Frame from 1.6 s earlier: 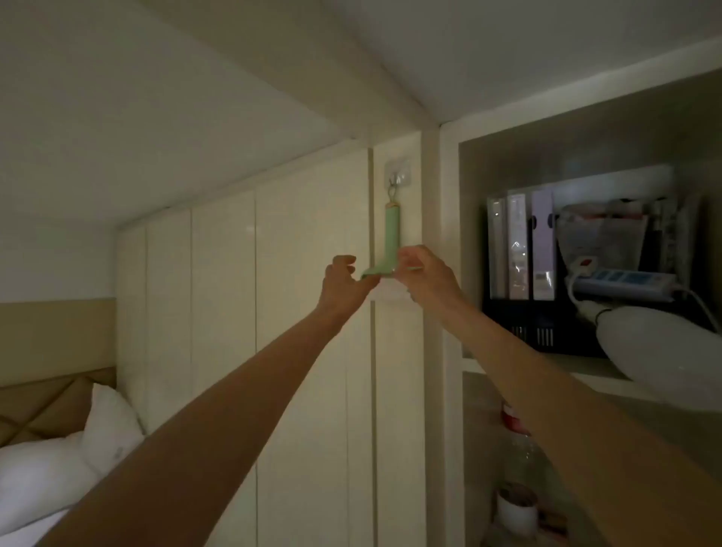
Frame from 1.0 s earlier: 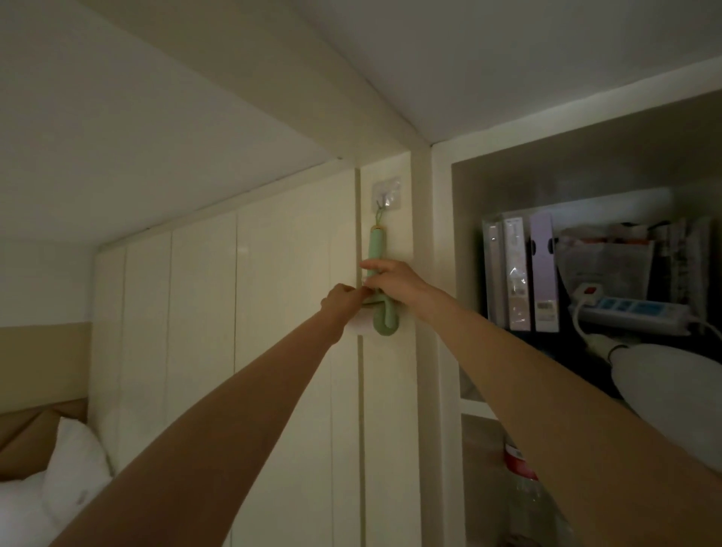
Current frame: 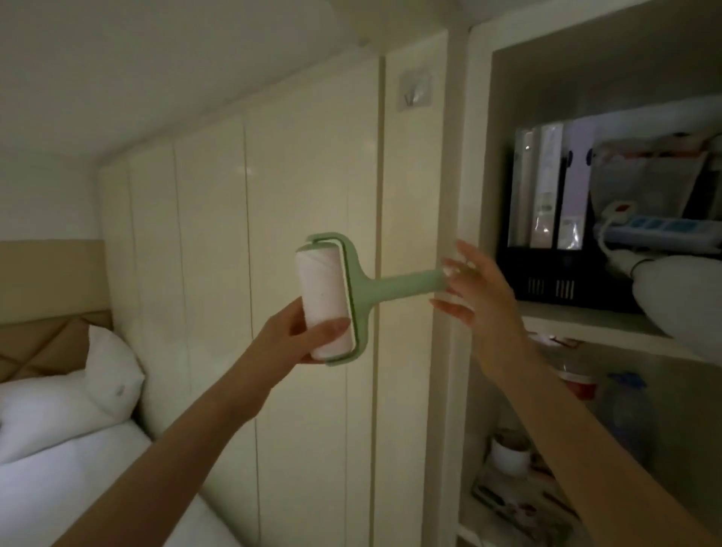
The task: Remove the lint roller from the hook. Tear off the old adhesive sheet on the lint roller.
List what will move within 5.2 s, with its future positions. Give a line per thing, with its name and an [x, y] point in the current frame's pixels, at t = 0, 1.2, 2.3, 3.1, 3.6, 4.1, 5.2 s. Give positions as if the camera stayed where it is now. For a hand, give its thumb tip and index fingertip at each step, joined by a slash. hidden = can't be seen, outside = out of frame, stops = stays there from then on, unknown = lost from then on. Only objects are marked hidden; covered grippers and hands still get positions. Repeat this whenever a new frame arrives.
green lint roller: [361, 293] [354, 477] [339, 502] [352, 503] [340, 505] [328, 496] [334, 510]
left hand: [348, 324]/[345, 296] [310, 397]/[309, 395] [300, 427]/[295, 415] [306, 475]/[306, 405] [305, 480]/[298, 402] [280, 454]/[286, 393] [286, 460]/[288, 399]
right hand: [445, 273]/[452, 241] [374, 437]/[382, 354] [391, 449]/[378, 366] [418, 420]/[390, 377] [409, 416]/[381, 388] [397, 421]/[368, 373] [408, 417]/[375, 381]

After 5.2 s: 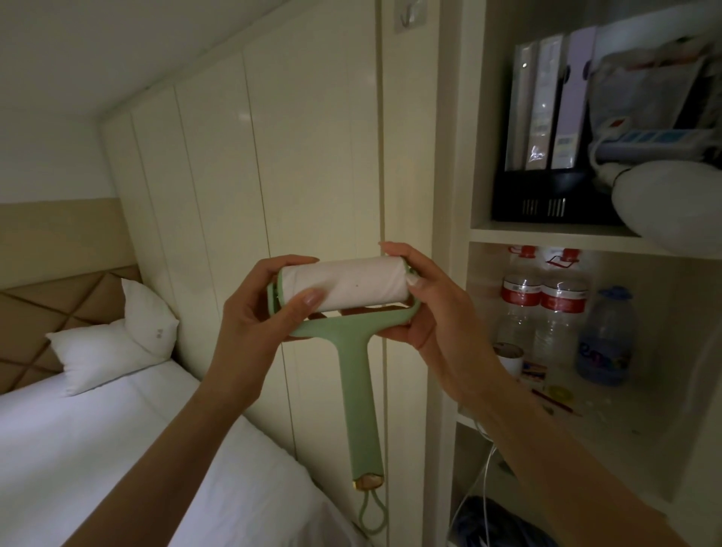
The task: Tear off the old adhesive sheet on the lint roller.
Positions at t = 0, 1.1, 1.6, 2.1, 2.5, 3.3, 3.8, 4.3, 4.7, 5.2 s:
green lint roller: [351, 332] [344, 329] [346, 335] [345, 334] [343, 331] [348, 337] [359, 347] [345, 369] [339, 362] [340, 377]
white adhesive sheet: hidden hidden hidden hidden hidden [358, 291] [368, 305] [376, 315] [368, 306] [363, 332]
left hand: [317, 298]/[314, 266] [313, 297]/[310, 262] [321, 308]/[310, 264] [316, 304]/[312, 264] [313, 300]/[308, 261] [322, 290]/[312, 279] [329, 320]/[327, 290] [345, 337]/[333, 296] [327, 321]/[317, 317] [323, 330]/[322, 330]
right hand: [403, 282]/[377, 255] [396, 294]/[375, 247] [403, 286]/[381, 267] [396, 297]/[379, 254] [398, 291]/[377, 253] [404, 277]/[400, 282] [412, 281]/[413, 278] [416, 285]/[415, 289] [422, 280]/[419, 286] [373, 324]/[362, 308]

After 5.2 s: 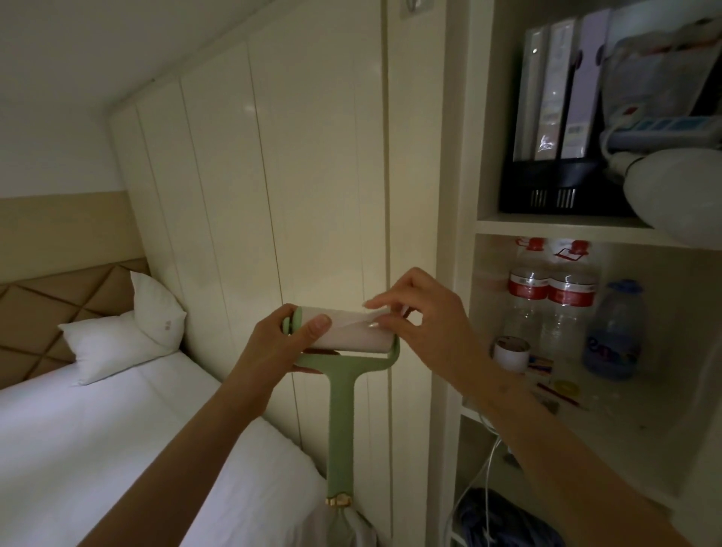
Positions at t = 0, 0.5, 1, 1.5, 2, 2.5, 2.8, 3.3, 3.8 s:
green lint roller: [343, 368] [343, 354] [343, 341] [343, 336] [328, 335] [334, 342] [322, 332] [335, 338] [364, 359]
white adhesive sheet: [367, 324] [374, 297] [393, 303] [388, 291] [385, 295] [384, 288] [410, 298] [428, 301] [443, 319]
left hand: [325, 321]/[325, 321] [350, 348]/[353, 343] [341, 352]/[346, 355] [344, 342]/[349, 347] [327, 343]/[332, 347] [333, 351]/[339, 354] [321, 343]/[327, 343] [334, 348]/[341, 349] [364, 369]/[371, 367]
right hand: [376, 316]/[365, 299] [382, 287]/[384, 288] [406, 297]/[410, 293] [397, 296]/[408, 296] [409, 297]/[390, 283] [401, 296]/[415, 295] [415, 298]/[391, 281] [411, 283]/[398, 273] [442, 320]/[419, 309]

